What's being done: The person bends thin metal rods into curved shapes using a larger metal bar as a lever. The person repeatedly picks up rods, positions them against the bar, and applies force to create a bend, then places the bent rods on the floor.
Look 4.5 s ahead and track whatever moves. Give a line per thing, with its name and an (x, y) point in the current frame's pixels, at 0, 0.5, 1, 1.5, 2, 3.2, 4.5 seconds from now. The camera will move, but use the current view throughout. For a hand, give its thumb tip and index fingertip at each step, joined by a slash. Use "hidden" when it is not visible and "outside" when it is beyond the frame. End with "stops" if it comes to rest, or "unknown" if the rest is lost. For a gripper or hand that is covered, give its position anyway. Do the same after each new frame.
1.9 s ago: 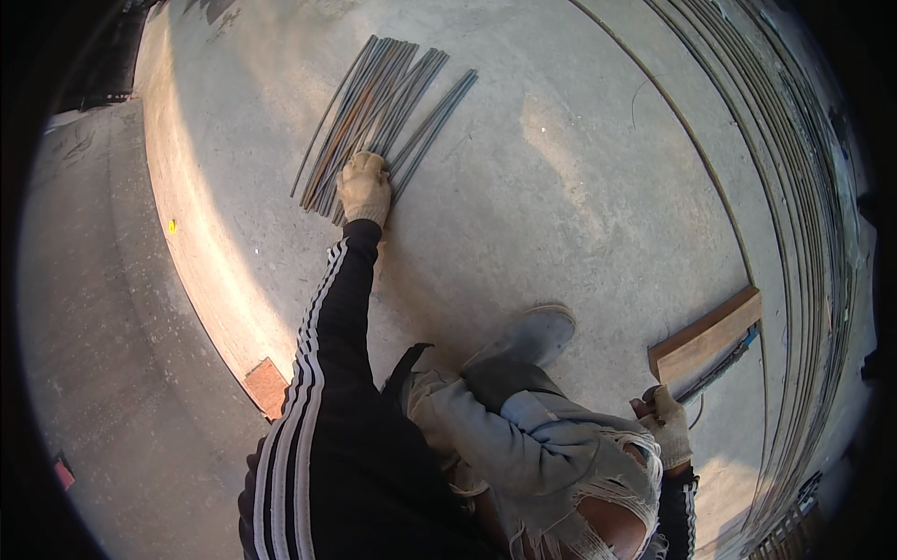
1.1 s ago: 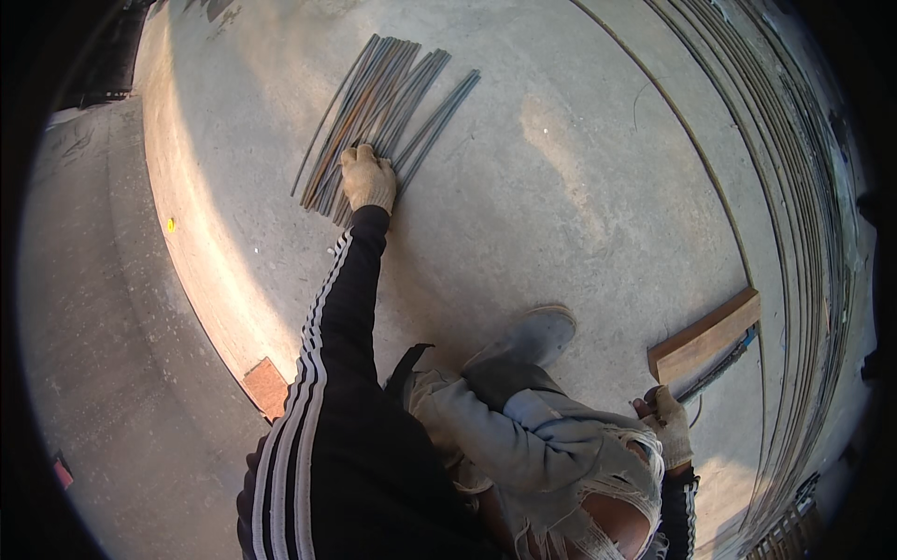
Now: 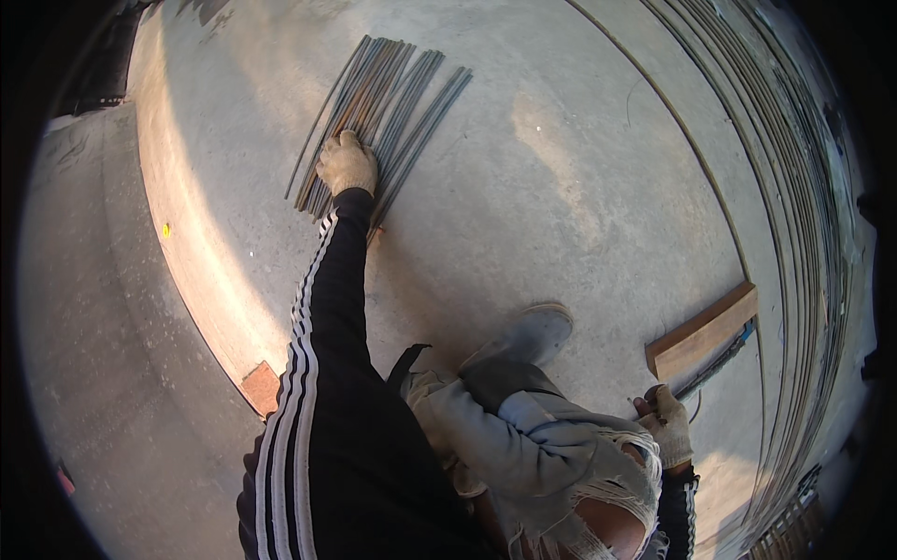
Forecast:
left hand: (363, 146)/(348, 140) (374, 156)/(365, 149) (378, 157)/(369, 151) (371, 153)/(358, 146) (370, 144)/(354, 143) (362, 149)/(345, 144) (344, 133)/(331, 133)

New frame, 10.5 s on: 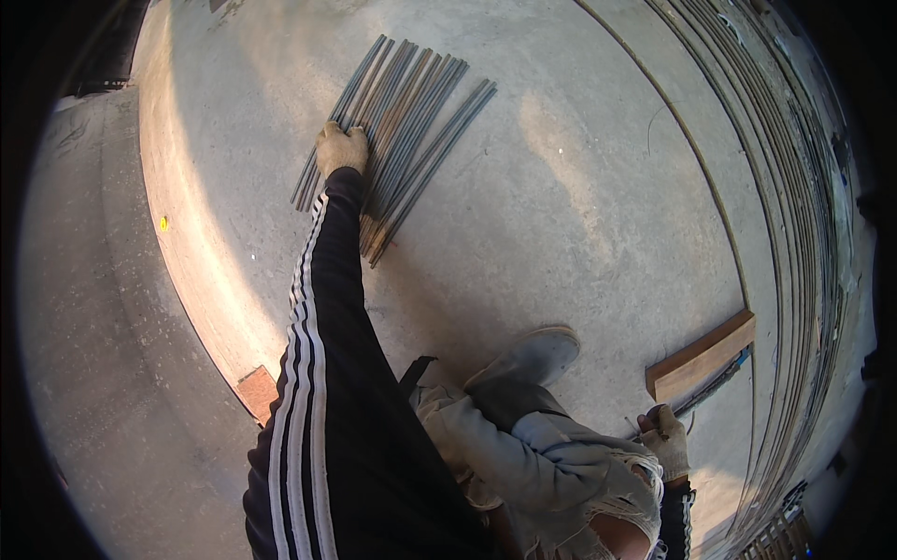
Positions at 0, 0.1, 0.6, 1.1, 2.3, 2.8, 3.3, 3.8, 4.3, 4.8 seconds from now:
bundle of short metal rods: (385, 129) (386, 128) (387, 129) (392, 136) (416, 128) (410, 118) (418, 131) (542, 224) stops
curved thin metal rod: (692, 421) (692, 421) (692, 421) (692, 421) (692, 421) (692, 421) (692, 421) (692, 421) (676, 435) (688, 455)
left hand: (354, 128)/(331, 128) (353, 128)/(331, 127) (350, 130)/(334, 131) (348, 135)/(333, 128) (434, 151)/(418, 130) (411, 136)/(397, 117) (410, 124)/(406, 97) (533, 160)/(542, 133) (691, 323)/(717, 308) (682, 417)/(700, 417)
right hand: (642, 420)/(652, 422) (642, 420)/(652, 422) (642, 420)/(652, 421) (642, 421)/(654, 420) (643, 429)/(655, 425) (642, 436)/(654, 433) (630, 459)/(637, 461) (620, 462)/(611, 464) (651, 433)/(644, 431) (662, 451)/(662, 448)

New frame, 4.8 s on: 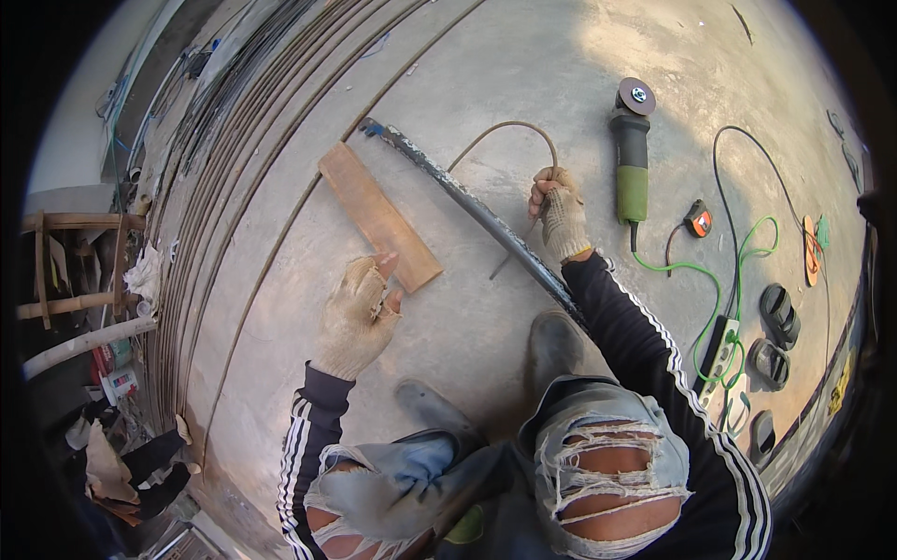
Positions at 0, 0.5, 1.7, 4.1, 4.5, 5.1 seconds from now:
curved thin metal rod: (534, 129) (470, 98) (299, 378) (350, 377) (353, 365) (352, 342)
long metal bending bar: (488, 220) (488, 220) (487, 144) (403, 327) (509, 319) (570, 347)
left hand: (396, 295)/(390, 256) (453, 279)/(443, 263) (216, 347)/(237, 347) (285, 353)/(308, 345) (276, 336)/(302, 331) (275, 330)/(287, 327)
right hand: (542, 179)/(538, 180) (491, 178)/(475, 210) (496, 176)/(524, 183) (497, 240)/(385, 248) unknown

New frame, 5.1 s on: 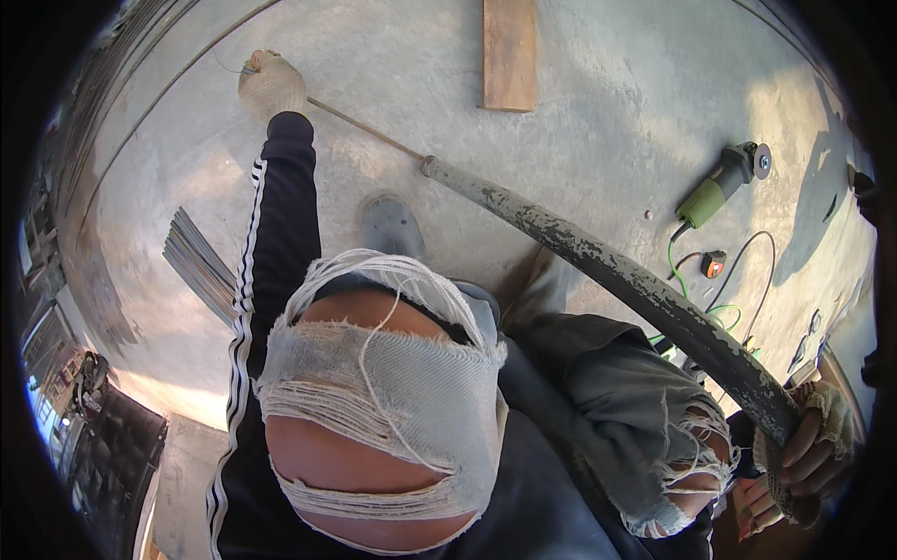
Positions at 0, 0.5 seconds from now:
left hand: (262, 55)/(279, 60) (255, 94)/(268, 97)
right hand: (801, 518)/(808, 495) (795, 442)/(795, 424)

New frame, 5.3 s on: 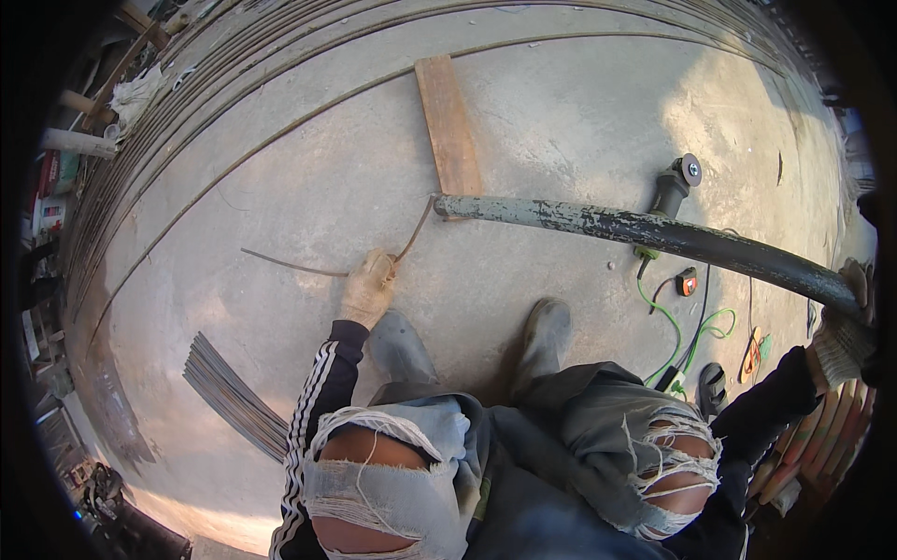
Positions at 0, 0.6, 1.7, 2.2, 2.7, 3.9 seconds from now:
curved thin metal rod: (348, 273) (329, 276) (446, 248) (392, 282) (360, 293) (363, 243)
long metal bending bar: hidden (800, 259) hidden hidden (630, 259) (534, 331)
left hand: (391, 275)/(389, 270) (378, 279)/(373, 277) (434, 261)/(436, 249) (355, 331)/(347, 318) (307, 325)/(303, 320) (333, 231)/(311, 225)

